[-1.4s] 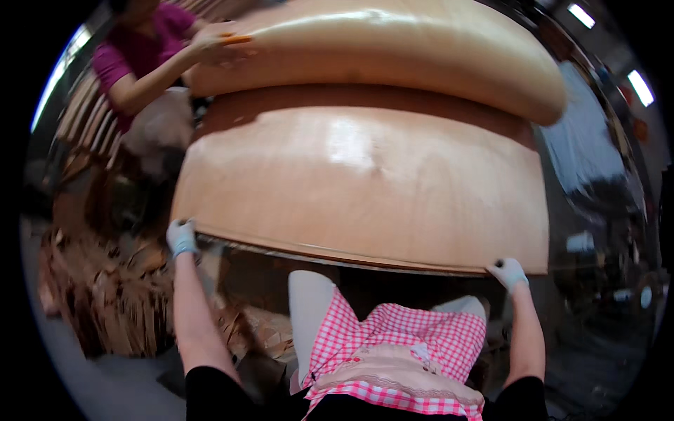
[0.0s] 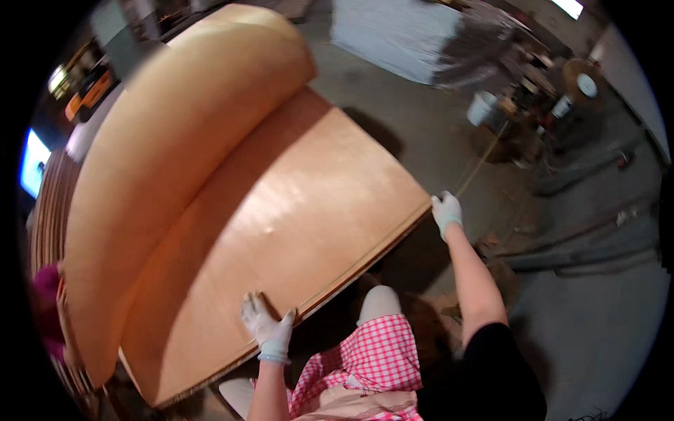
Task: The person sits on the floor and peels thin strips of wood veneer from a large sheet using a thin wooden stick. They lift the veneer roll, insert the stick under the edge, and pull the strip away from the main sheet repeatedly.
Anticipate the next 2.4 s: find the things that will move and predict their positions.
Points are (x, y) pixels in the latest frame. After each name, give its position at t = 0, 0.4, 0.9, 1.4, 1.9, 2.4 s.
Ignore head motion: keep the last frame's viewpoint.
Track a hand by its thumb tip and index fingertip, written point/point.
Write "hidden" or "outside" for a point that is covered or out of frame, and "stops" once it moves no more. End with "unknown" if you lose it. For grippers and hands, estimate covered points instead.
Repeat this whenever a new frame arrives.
thin brown veneer tape strip: (363, 260) (381, 283) (226, 363) (243, 350) (385, 244) (356, 265)
left hand: (289, 312)/(253, 293) (321, 343)/(313, 335) (169, 387)/(168, 388) (160, 388)/(156, 389) (297, 307)/(257, 287) (285, 317)/(245, 294)
right hand: (432, 199)/(438, 198) (314, 347)/(313, 344) (344, 282)/(347, 278) (347, 272)/(360, 258) (342, 275)/(348, 267) (428, 205)/(431, 197)

